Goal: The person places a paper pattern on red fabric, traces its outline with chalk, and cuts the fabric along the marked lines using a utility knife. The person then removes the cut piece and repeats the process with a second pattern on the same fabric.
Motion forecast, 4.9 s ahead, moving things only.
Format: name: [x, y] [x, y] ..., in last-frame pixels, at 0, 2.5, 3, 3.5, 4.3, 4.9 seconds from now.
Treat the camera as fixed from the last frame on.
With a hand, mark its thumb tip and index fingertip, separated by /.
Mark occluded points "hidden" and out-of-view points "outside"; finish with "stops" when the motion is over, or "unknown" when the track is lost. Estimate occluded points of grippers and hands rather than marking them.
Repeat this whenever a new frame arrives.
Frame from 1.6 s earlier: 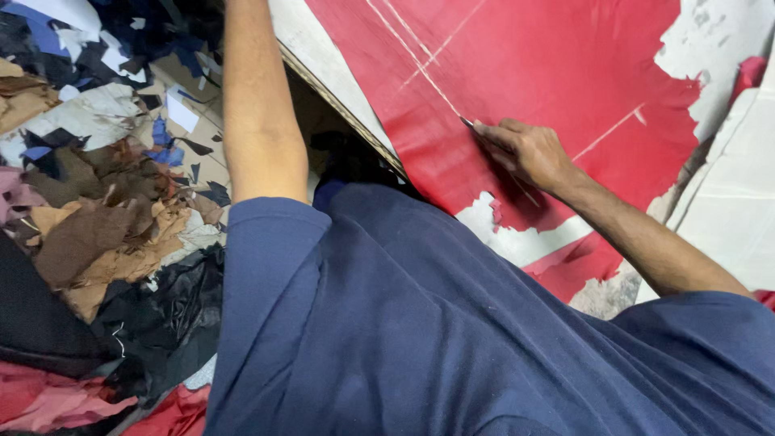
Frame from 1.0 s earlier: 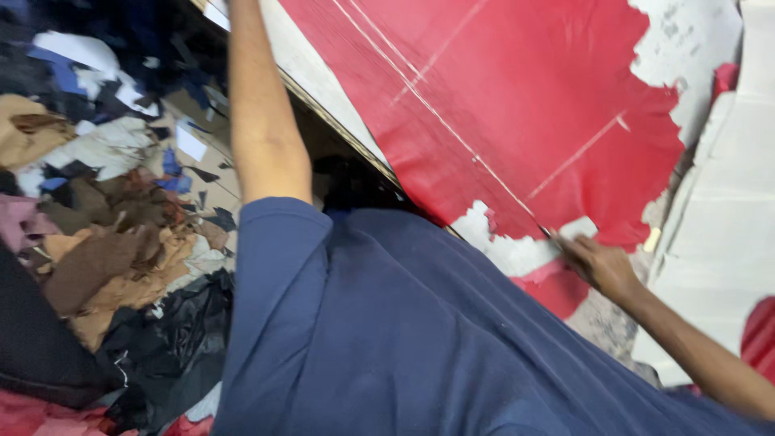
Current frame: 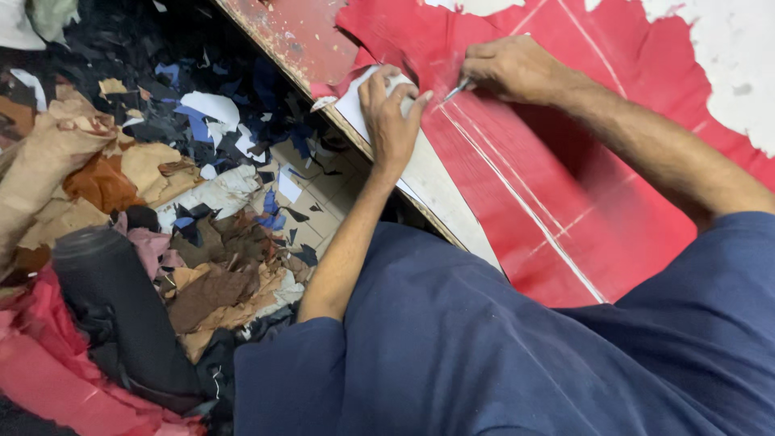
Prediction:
teal utility knife: [458, 90] hidden [563, 17] [593, 57] [603, 81] [641, 150]
right hand: [481, 85]/[473, 78] [577, 30]/[579, 15] [576, 38]/[570, 38] [602, 78]/[602, 62] [610, 102]/[606, 79] [654, 177]/[647, 149]

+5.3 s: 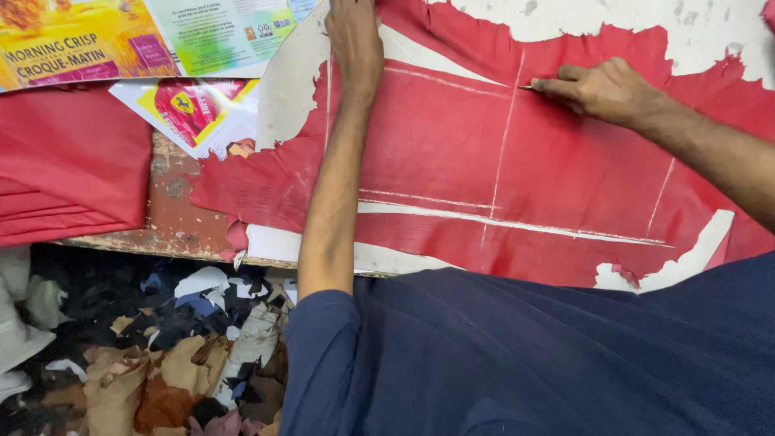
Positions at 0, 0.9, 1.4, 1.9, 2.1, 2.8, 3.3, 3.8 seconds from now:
teal utility knife: [532, 87] [615, 231] [638, 211] [616, 224] [625, 233] [628, 235] [628, 234] [653, 223]
red leather panel: hidden [543, 82] [586, 158] [584, 158] stops
left hand: [372, 23]/outside [533, 118]/[521, 111] [546, 138]/[562, 122] [479, 168]/[501, 124] [476, 182]/[496, 126] [477, 209]/[494, 127] [477, 207]/[494, 124] [475, 203]/[499, 118]
right hand: [571, 97]/[534, 79] [615, 242]/[615, 225] [629, 216]/[638, 197] [621, 231]/[619, 211] [629, 238]/[626, 221] [634, 239]/[627, 224] [630, 237]/[627, 221] [645, 226]/[655, 205]

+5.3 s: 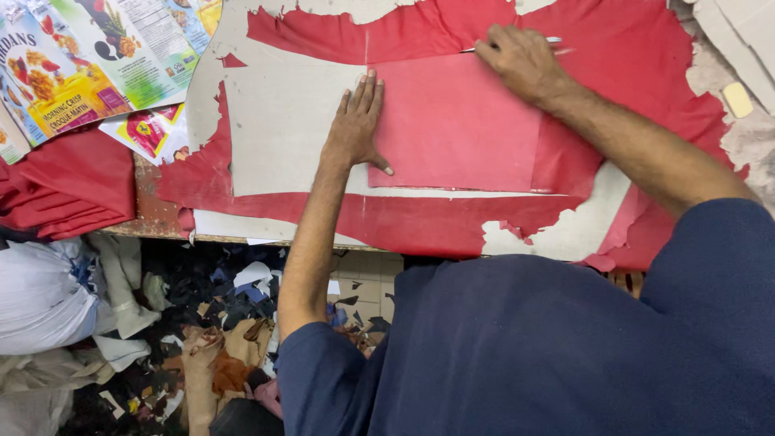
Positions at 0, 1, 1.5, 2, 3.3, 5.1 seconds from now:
teal utility knife: [545, 41] [560, 54] [539, 175] [592, 188] [555, 186] outside
large red leather hide: [624, 79] [624, 79] [624, 79] [624, 79] [624, 79] [485, 155]
left hand: [387, 177]/[377, 80] [394, 173]/[383, 76] [403, 176]/[387, 83] [386, 134]/[355, 109] unknown
right hand: [493, 56]/[484, 46] [558, 53]/[565, 53] [539, 185]/[546, 177] [583, 196]/[595, 183] [550, 198]/[558, 182] [520, 89]/[532, 46]

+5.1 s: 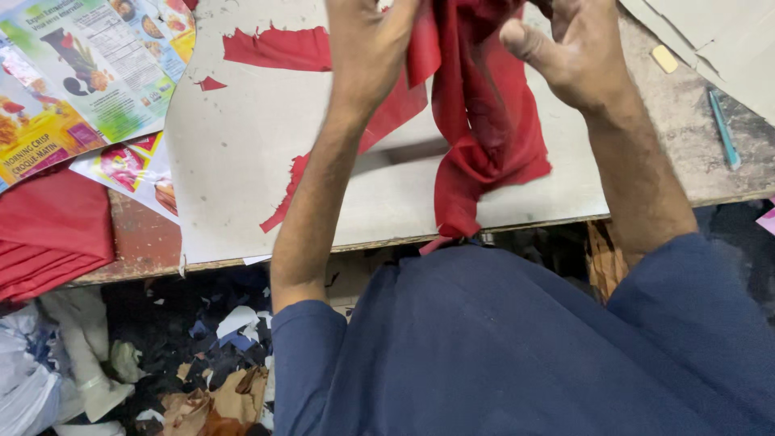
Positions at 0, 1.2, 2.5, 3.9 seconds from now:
large red leather hide: [484, 103] [484, 148] [304, 325] [498, 99]
right hand: [506, 38]/[508, 3] [577, 220]/[600, 216] [398, 290]/[392, 292] [601, 182]/[587, 158]

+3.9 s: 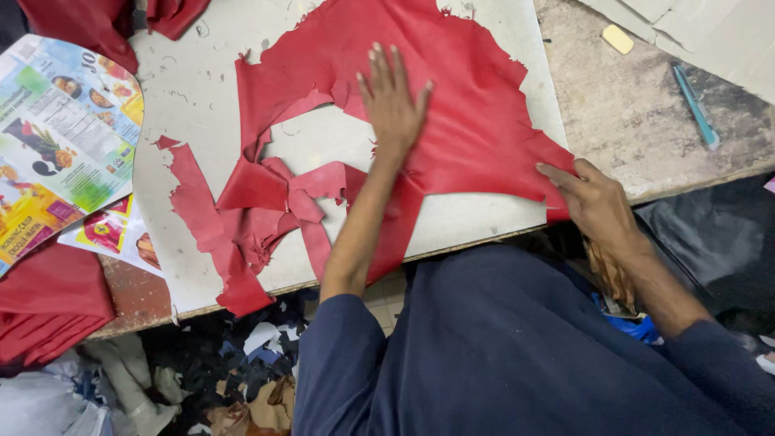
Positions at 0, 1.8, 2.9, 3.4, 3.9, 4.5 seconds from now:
large red leather hide: [442, 109] [443, 133] [393, 78] [413, 102] [418, 103] [386, 225]
beige paper pattern: [708, 30] [708, 30] [708, 30] [708, 30] [708, 30] outside
left hand: [437, 82]/[396, 42] [431, 35]/outside [272, 217]/[252, 204] [248, 218]/[187, 200] [369, 193]/[327, 155] [588, 50]/[578, 22]
right hand: [561, 185]/[540, 162] [420, 67]/[408, 34] [342, 204]/[328, 203] [322, 247]/[308, 239] [544, 130]/[554, 88] outside

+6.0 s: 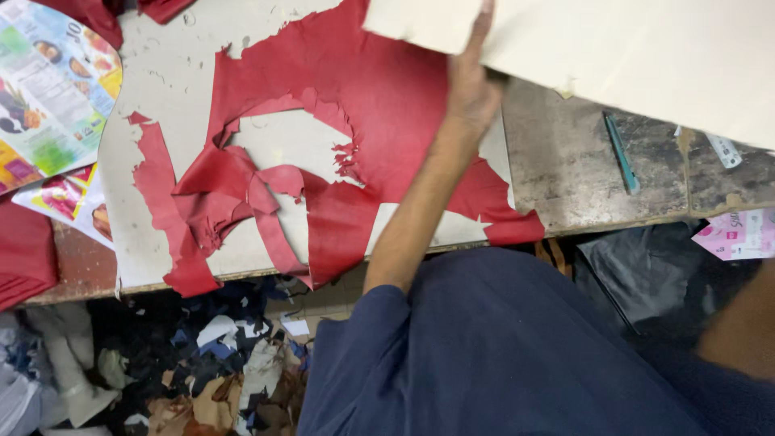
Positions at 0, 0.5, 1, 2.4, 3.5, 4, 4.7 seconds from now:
beige paper pattern: [605, 48] [396, 125] [397, 126] [402, 132] [398, 127] stops
left hand: [490, 22]/[494, 1] [329, 174]/[297, 168] [318, 175]/[292, 172] [405, 140]/[385, 77] [407, 145]/[384, 98] [413, 153]/[386, 94] [409, 157]/[386, 97]
right hand: [720, 100]/outside [502, 155]/[510, 141] [487, 164]/[501, 158] [496, 163]/[518, 148] [493, 161]/[512, 147] [498, 159]/[514, 145] [498, 165]/[515, 153]

